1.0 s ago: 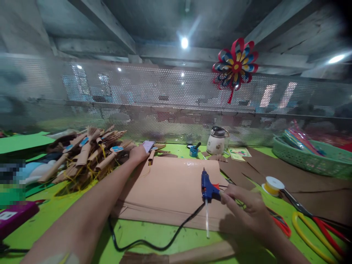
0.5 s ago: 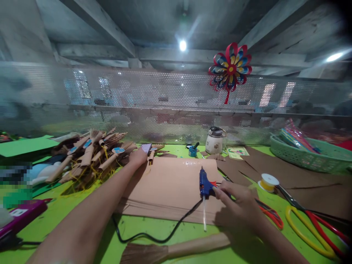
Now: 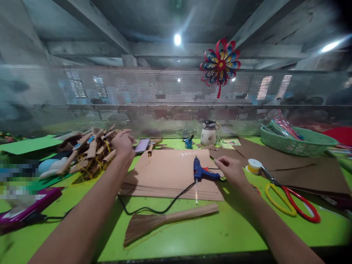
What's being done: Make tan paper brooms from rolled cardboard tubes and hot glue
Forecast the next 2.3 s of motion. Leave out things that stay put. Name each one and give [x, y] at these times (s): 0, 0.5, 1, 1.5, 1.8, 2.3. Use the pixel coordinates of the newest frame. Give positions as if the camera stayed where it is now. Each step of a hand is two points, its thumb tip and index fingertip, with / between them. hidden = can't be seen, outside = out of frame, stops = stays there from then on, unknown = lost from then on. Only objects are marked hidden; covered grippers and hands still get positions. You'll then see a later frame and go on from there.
right hand: [215, 161]/[217, 167] [212, 162]/[217, 171] [229, 152]/[229, 157] [230, 150]/[226, 158] [223, 154]/[221, 162] [222, 154]/[222, 163]

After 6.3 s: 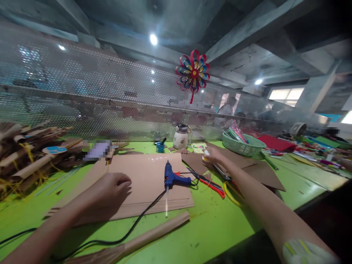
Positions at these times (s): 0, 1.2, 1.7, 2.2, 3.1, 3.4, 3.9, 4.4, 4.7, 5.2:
blue hot glue gun: [171, 177] [169, 179] [180, 160] [181, 161] [170, 177] [169, 186] [169, 186] [169, 186] [169, 186] [155, 207]
tan paper strip: hidden hidden hidden hidden hidden hidden [196, 165] [195, 146] [173, 156] [136, 170]
bunch of large tan paper sheets: [137, 182] [137, 182] [143, 177] [144, 173] [141, 172] [142, 172] [141, 174] [142, 180] [140, 184] [119, 209]
right hand: [204, 152]/[205, 148] [179, 185]/[179, 178] [187, 166]/[187, 165] [187, 167]/[186, 165] [170, 182]/[172, 177] [187, 162]/[185, 166] [193, 178]/[189, 174] [198, 158]/[195, 154] [182, 182]/[173, 166] [163, 187]/[152, 182]

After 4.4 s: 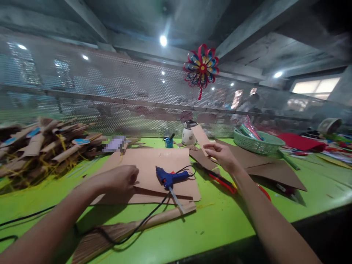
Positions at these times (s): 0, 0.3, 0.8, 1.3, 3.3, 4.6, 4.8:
blue hot glue gun: [167, 178] [167, 178] [163, 187] [168, 180] [191, 163] stops
tan paper broom: [140, 224] [140, 224] [140, 224] [140, 224] [140, 224] [155, 195] [160, 189]
tan paper strip: [202, 139] [179, 147] [144, 159] [139, 168] [144, 172] [141, 169] [117, 162]
bunch of large tan paper sheets: [151, 169] [149, 171] [136, 184] stops
left hand: [134, 186]/[132, 184] [146, 177]/[140, 182] [149, 158]/[150, 165] [147, 166]/[139, 170] [148, 174]/[147, 173] [141, 173]/[140, 170] [128, 166]/[125, 165]
right hand: [205, 151]/[202, 147] [188, 171]/[179, 156] [169, 174]/[160, 169] [176, 184]/[170, 179] [164, 199]/[164, 199] [178, 209]/[177, 212] [180, 206]/[180, 208]

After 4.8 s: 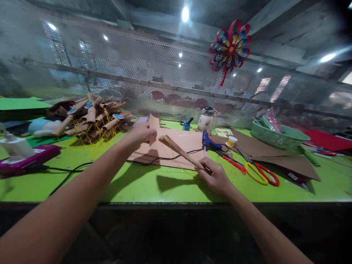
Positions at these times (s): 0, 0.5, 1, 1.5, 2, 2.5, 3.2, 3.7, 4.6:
tan paper broom: [185, 155] [190, 156] [178, 168] [177, 181] [177, 179] [177, 180] [176, 181] [178, 182] [181, 179]
tan paper strip: [154, 130] [179, 177] [186, 180] [186, 180] [186, 180] [184, 177] [184, 173] stops
left hand: [160, 135]/[158, 134] [185, 172]/[179, 161] [143, 186]/[148, 183] [173, 180]/[174, 181] [171, 179]/[173, 181] [173, 178]/[174, 179] [181, 186]/[175, 184] [182, 182]/[177, 183] [183, 179]/[182, 179]
right hand: [199, 169]/[199, 171] [200, 169]/[198, 169] [194, 175]/[192, 175] [192, 179]/[190, 174] [204, 186]/[199, 185] [192, 194]/[190, 198] [189, 173]/[192, 177] [186, 173]/[188, 177] [190, 182]/[186, 179]

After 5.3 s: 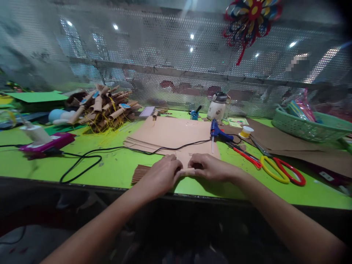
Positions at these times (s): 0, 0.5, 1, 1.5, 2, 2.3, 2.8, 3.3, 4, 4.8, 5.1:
tan paper broom: [179, 172] [179, 173] [179, 172] [179, 171] [179, 172] [178, 172] [179, 172] [179, 172] [179, 168] [179, 163] [180, 163]
left hand: [188, 172]/[182, 173] [187, 171]/[180, 172] [187, 171]/[186, 169] [189, 171]/[185, 172] [187, 170]/[183, 172] [187, 170]/[183, 171] [187, 171]/[185, 173] [186, 171]/[185, 167] [181, 167]/[179, 171] [181, 163]/[180, 164] [180, 162]/[180, 162]
right hand: [187, 173]/[190, 173] [189, 173]/[192, 173] [188, 173]/[191, 173] [190, 172]/[192, 174] [191, 173]/[191, 175] [191, 172]/[192, 176] [191, 175]/[190, 175] [192, 172]/[190, 174] [191, 167]/[188, 170] [195, 164]/[195, 169] [195, 163]/[194, 167]

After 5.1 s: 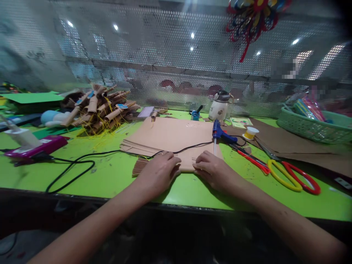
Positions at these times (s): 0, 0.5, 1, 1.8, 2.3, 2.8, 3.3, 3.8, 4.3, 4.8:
tan paper broom: [180, 169] [180, 173] [180, 175] [180, 176] [180, 174] [180, 169] [182, 165] [181, 169] [183, 162] [178, 154]
tan paper strip: [186, 166] [187, 173] [186, 175] [186, 175] [187, 174] [187, 169] [188, 165] [187, 170] [188, 163] [192, 168]
left hand: [180, 168]/[179, 168] [180, 172]/[177, 176] [180, 174]/[180, 175] [183, 175]/[182, 176] [181, 172]/[180, 172] [181, 166]/[182, 169] [181, 162]/[180, 167] [183, 168]/[176, 171] [182, 163]/[177, 166] [188, 169]/[190, 168]
right hand: [196, 169]/[195, 173] [194, 181]/[194, 178] [188, 189]/[187, 175] [194, 181]/[190, 173] [193, 176]/[195, 180] [197, 173]/[196, 172] [195, 168]/[198, 172] [193, 176]/[195, 174] [195, 168]/[195, 171] [199, 170]/[197, 175]

